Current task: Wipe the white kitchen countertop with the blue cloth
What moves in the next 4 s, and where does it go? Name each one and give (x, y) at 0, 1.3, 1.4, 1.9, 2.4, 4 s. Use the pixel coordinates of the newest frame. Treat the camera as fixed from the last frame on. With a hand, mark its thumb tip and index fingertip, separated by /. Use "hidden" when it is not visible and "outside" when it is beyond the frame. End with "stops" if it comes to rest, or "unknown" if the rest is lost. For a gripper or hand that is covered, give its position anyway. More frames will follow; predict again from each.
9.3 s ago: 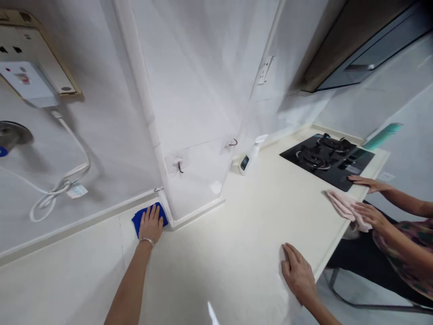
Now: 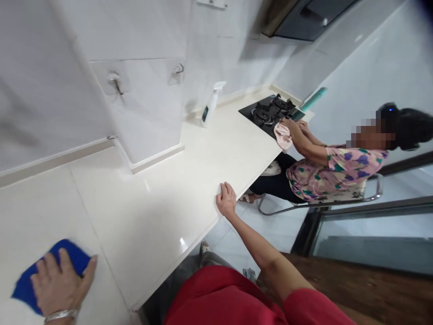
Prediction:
blue cloth: (53, 275) (224, 183) (227, 179) (228, 179) (232, 152) (246, 156)
left hand: (95, 260)/(59, 248) (238, 194)/(234, 176) (240, 191)/(236, 173) (156, 191)/(140, 190) (154, 197)/(136, 196) (153, 196)/(134, 195)
right hand: (221, 195)/(221, 184) (255, 191)/(251, 185) (255, 189)/(253, 182) (219, 183)/(219, 171) (225, 154)/(227, 147) (241, 157)/(242, 150)

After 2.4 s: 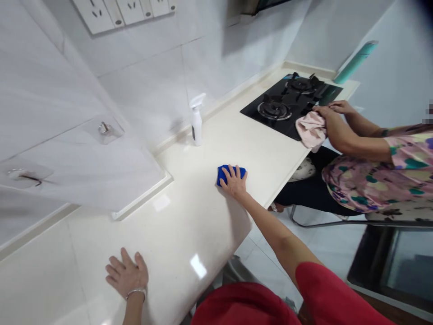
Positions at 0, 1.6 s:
blue cloth: (231, 176) (251, 177)
right hand: (222, 180)/(224, 169) (244, 180)/(245, 169)

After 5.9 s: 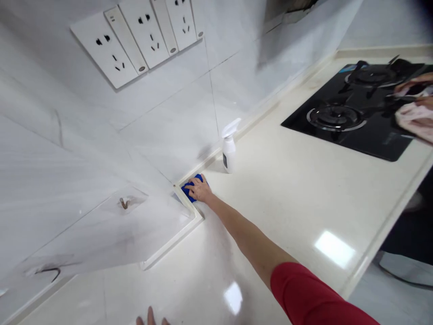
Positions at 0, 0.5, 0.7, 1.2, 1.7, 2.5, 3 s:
blue cloth: (194, 188) (217, 220) (227, 258) (231, 229) (164, 283) (260, 236) (260, 286)
right hand: (189, 192)/(185, 189) (213, 227)/(205, 219) (221, 278)/(212, 254) (221, 236)/(223, 218) (154, 308)/(149, 281) (254, 243)/(249, 225) (248, 300)/(246, 270)

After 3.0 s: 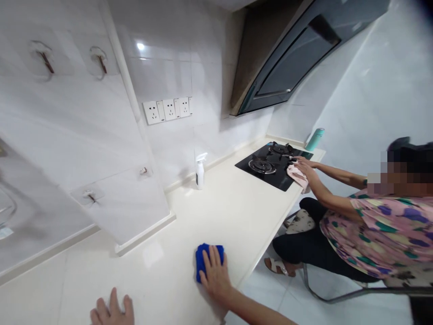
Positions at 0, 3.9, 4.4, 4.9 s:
blue cloth: (210, 262) (175, 199) (178, 203) (184, 205)
right hand: (200, 273)/(202, 252) (168, 201)/(165, 199) (174, 206)/(169, 204) (179, 210)/(174, 203)

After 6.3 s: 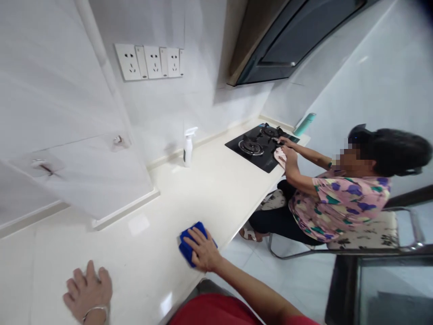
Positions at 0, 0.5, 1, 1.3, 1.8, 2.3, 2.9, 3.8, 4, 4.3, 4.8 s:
blue cloth: (196, 244) (234, 210) (163, 238) (162, 242) (162, 239) (161, 236) (117, 267) (77, 287) (72, 269) (71, 235) (70, 222)
left hand: (102, 268)/(89, 264) (103, 267)/(90, 263) (102, 268)/(90, 264) (101, 268)/(89, 265) (177, 245)/(166, 229) (161, 251)/(172, 238) (97, 266)/(97, 260) (99, 275)/(86, 264) (92, 260)/(84, 247) (89, 230)/(84, 218) (86, 217)/(83, 207)
right hand: (193, 254)/(184, 239) (229, 208)/(229, 198) (152, 251)/(150, 230) (199, 233)/(194, 222) (209, 237)/(201, 227) (210, 236)/(201, 227) (209, 238)/(202, 229) stops

